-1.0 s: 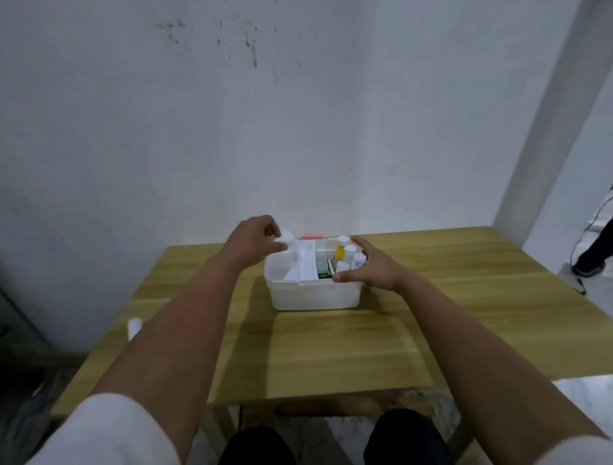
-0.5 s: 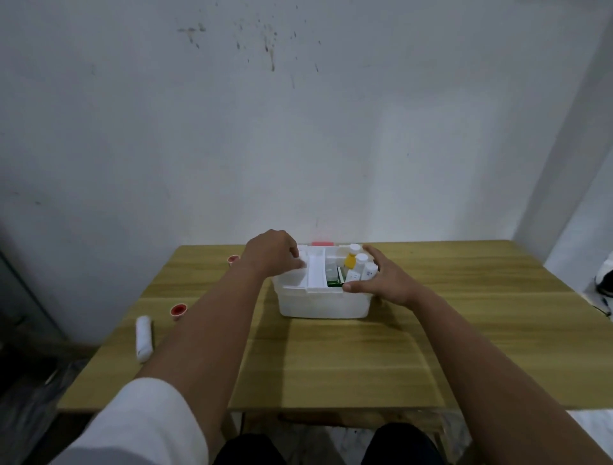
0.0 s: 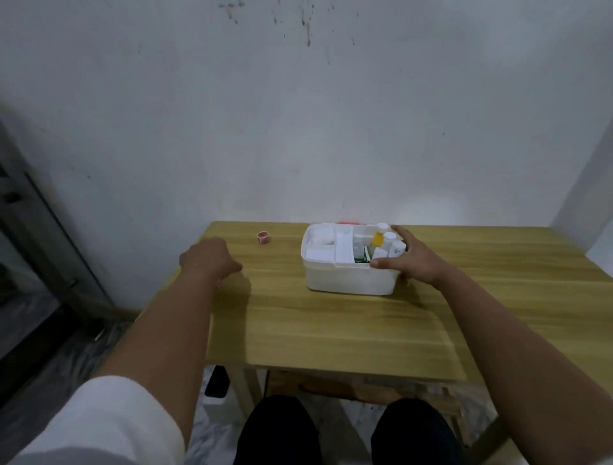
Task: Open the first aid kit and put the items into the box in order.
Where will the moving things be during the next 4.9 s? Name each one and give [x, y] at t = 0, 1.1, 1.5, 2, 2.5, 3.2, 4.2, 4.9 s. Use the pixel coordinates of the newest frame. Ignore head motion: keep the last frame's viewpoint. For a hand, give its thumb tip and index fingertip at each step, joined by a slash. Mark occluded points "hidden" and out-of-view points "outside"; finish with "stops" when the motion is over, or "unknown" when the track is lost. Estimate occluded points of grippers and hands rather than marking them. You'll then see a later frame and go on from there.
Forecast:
red and white tape roll: hidden [248, 239] [267, 236] [270, 234] hidden hidden [288, 256] [288, 256]
red and white tape roll: [263, 237] [263, 237] [263, 237] [263, 237] [270, 227] [293, 219] [300, 250] [300, 250]
long white bandage roll: [182, 289] [182, 289] [182, 289] [182, 289] [182, 289] [182, 289] hidden [245, 235]
left hand: [238, 266]/[223, 259] [252, 243]/[246, 242] [266, 241]/[263, 244] [276, 239]/[268, 219] [271, 227]/[266, 234] [299, 221]/[295, 218] [229, 250]/[224, 250] [252, 231]/[240, 225]
right hand: [370, 266]/[387, 227] [341, 264]/[360, 224] [342, 264]/[361, 223] [341, 263]/[360, 223] [342, 263]/[361, 223] [342, 264]/[365, 226] stops

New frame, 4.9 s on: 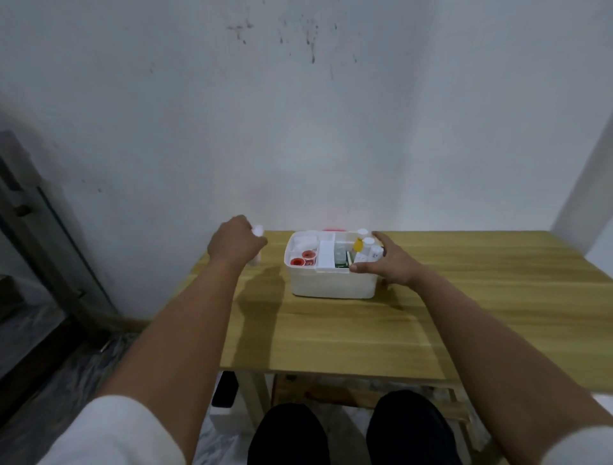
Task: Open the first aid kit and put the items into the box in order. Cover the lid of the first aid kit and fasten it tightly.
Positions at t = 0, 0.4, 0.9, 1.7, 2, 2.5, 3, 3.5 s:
white first aid box with clear hinged lid: [333, 267] [333, 267] [333, 267] [332, 261] [331, 265] [332, 270] [346, 252] [354, 231]
long white bandage roll: [257, 243] [325, 246] stops
left hand: [261, 239]/[250, 234] [329, 238]/[317, 229] [300, 219]/[288, 230] [291, 178]/[296, 204] [296, 210]/[297, 225] [325, 278]/[296, 233] [327, 239]/[303, 219] [338, 219]/[317, 204]
right hand: [351, 269]/[373, 235] [351, 271]/[373, 233] [367, 227]/[370, 233] [374, 183]/[368, 210] [368, 204]/[363, 229] [336, 283]/[369, 235] [361, 240]/[389, 220] [368, 220]/[394, 204]

